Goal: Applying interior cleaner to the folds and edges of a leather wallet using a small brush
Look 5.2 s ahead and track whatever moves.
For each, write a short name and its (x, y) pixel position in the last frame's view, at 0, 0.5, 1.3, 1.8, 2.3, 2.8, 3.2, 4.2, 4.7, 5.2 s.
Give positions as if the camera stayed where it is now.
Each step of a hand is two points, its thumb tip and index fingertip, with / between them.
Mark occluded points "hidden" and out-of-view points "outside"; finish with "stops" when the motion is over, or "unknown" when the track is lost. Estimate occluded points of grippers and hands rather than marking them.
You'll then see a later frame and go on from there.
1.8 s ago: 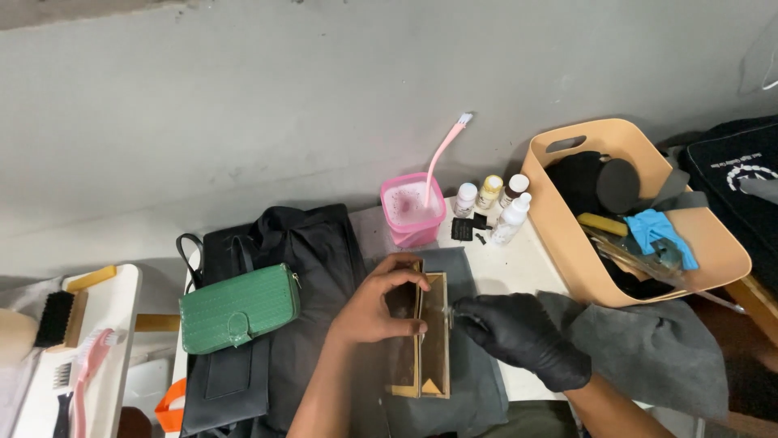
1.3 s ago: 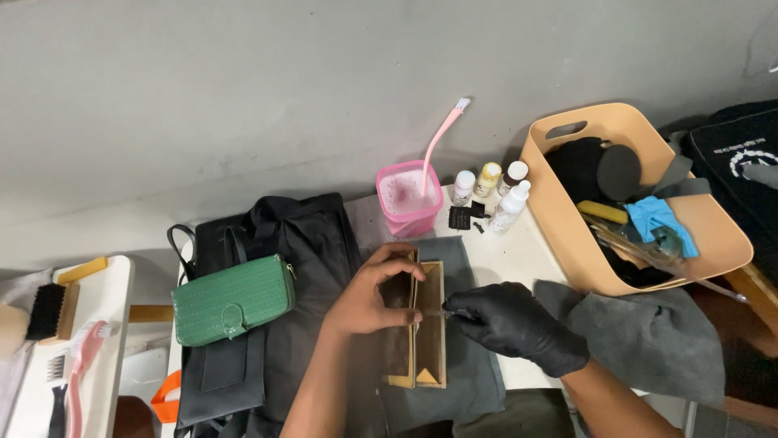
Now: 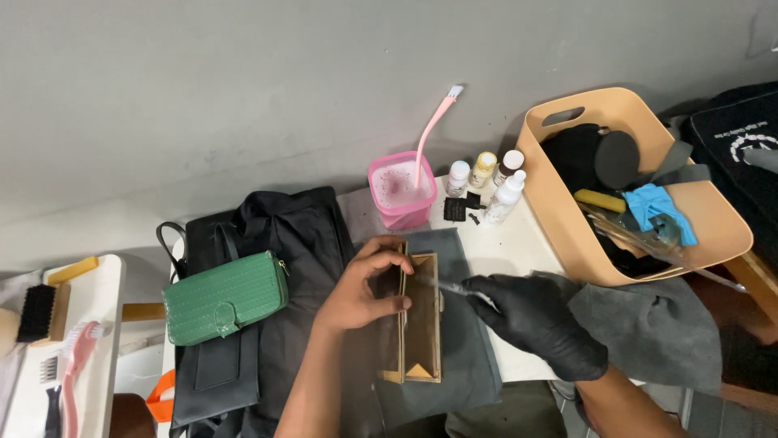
small clear toothbrush: (451, 287) (440, 289) (445, 291) (413, 189) (449, 288) (451, 352) (444, 320) (450, 314) (444, 277) (461, 344)
left hand: (413, 305)/(410, 274) (406, 300)/(404, 271) (401, 298)/(400, 271) (401, 300)/(397, 271) (400, 297)/(401, 268) (411, 303)/(410, 270) stops
right hand: (473, 301)/(466, 292) (455, 301)/(451, 291) (477, 301)/(465, 288) (432, 196)/(432, 188) (484, 299)/(481, 291) (452, 346)/(454, 341) (458, 330)/(449, 322) (456, 320)/(455, 310) (458, 284)/(454, 276) (480, 349)/(468, 341)

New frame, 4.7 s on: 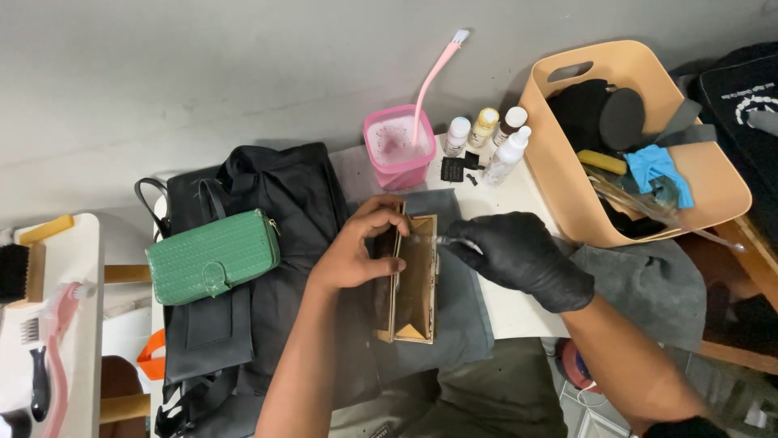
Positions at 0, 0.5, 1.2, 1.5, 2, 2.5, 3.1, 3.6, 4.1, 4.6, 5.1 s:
small clear toothbrush: (442, 240) (459, 307) (464, 325) (464, 297) (457, 290) (456, 249) (450, 249) (444, 296) (463, 307) (468, 295) (466, 253)
right hand: (457, 247)/(453, 239) (478, 311)/(466, 304) (484, 326)/(476, 317) (482, 304)/(476, 295) (482, 289)/(476, 279) (475, 260)/(465, 243) (467, 255)/(459, 244) (460, 305)/(450, 291) (480, 317)/(466, 304) (485, 307)/(475, 294) (489, 268)/(484, 259)

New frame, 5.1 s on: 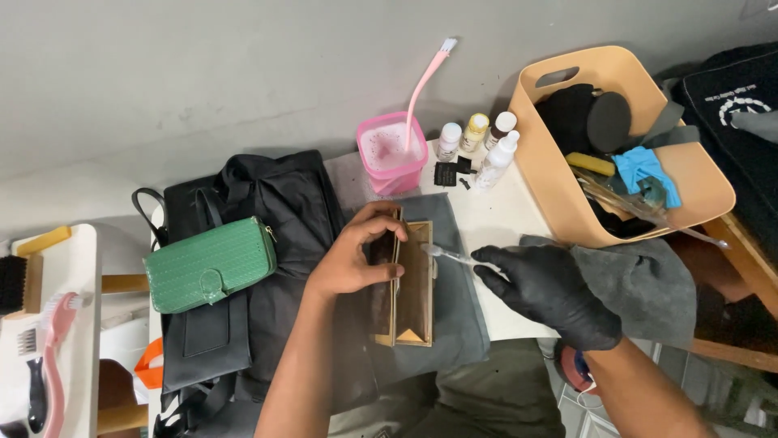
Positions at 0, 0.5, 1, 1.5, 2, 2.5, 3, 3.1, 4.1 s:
small clear toothbrush: (459, 257) (454, 244) (441, 301) (437, 319) (431, 290) (455, 304) (445, 285) (451, 306) (414, 150)
right hand: (482, 270)/(476, 261) (473, 255)/(469, 245) (448, 309)/(446, 298) (447, 327)/(450, 321) (448, 303)/(450, 296) (470, 311)/(465, 306) (465, 297)/(458, 290) (463, 316)/(455, 308) (427, 160)/(429, 152)

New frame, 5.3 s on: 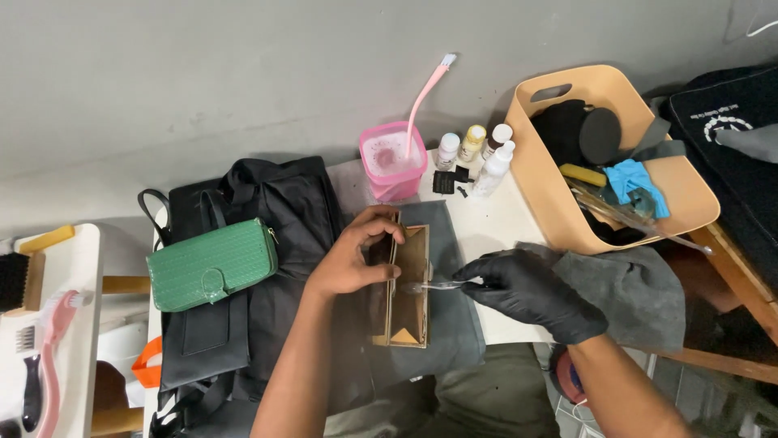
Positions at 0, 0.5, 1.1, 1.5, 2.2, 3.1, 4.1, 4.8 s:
small clear toothbrush: (442, 286) (433, 273) (435, 288) (436, 313) (448, 307) (455, 325) (452, 330) (445, 268)
right hand: (461, 287)/(456, 279) (446, 279)/(435, 263) (442, 301)/(451, 290) (441, 326)/(450, 315) (461, 315)/(455, 305) (482, 325)/(473, 320) (473, 337)/(463, 329) (471, 276)/(463, 263)

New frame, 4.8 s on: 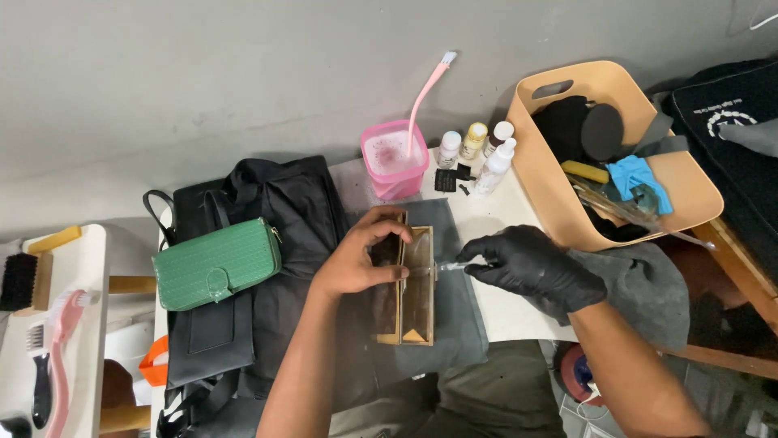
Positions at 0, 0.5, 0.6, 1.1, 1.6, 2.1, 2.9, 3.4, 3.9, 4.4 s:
small clear toothbrush: (447, 266) (445, 263) (450, 237) (441, 253) (441, 254) (447, 278) (458, 324) (454, 330) (450, 326) (435, 324)
right hand: (473, 274)/(464, 261) (463, 269)/(452, 255) (464, 244)/(456, 235) (447, 260)/(440, 249) (443, 259)/(442, 250) (460, 276)/(454, 268) (478, 326)/(471, 315) (472, 333)/(473, 333) (467, 331)/(465, 326) (451, 330)/(464, 329)

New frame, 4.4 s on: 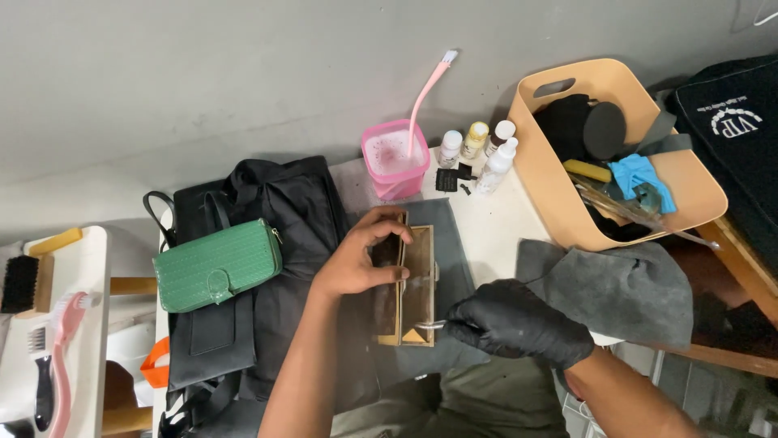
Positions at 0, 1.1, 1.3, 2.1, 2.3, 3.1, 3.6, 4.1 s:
small clear toothbrush: (436, 325) (450, 264) (442, 275) (454, 280) (453, 250) hidden hidden hidden
grey cleaning cloth: (610, 288) (610, 288) (610, 288) (610, 288) (610, 288) (610, 288) (638, 297) (604, 303)
right hand: (453, 330)/(465, 330) (459, 274)/(468, 268) (451, 283)/(460, 275) (474, 280)/(469, 271) (476, 266)/(472, 259) (550, 269)/(553, 264) (526, 261)/(537, 263) (435, 263)/(437, 247)

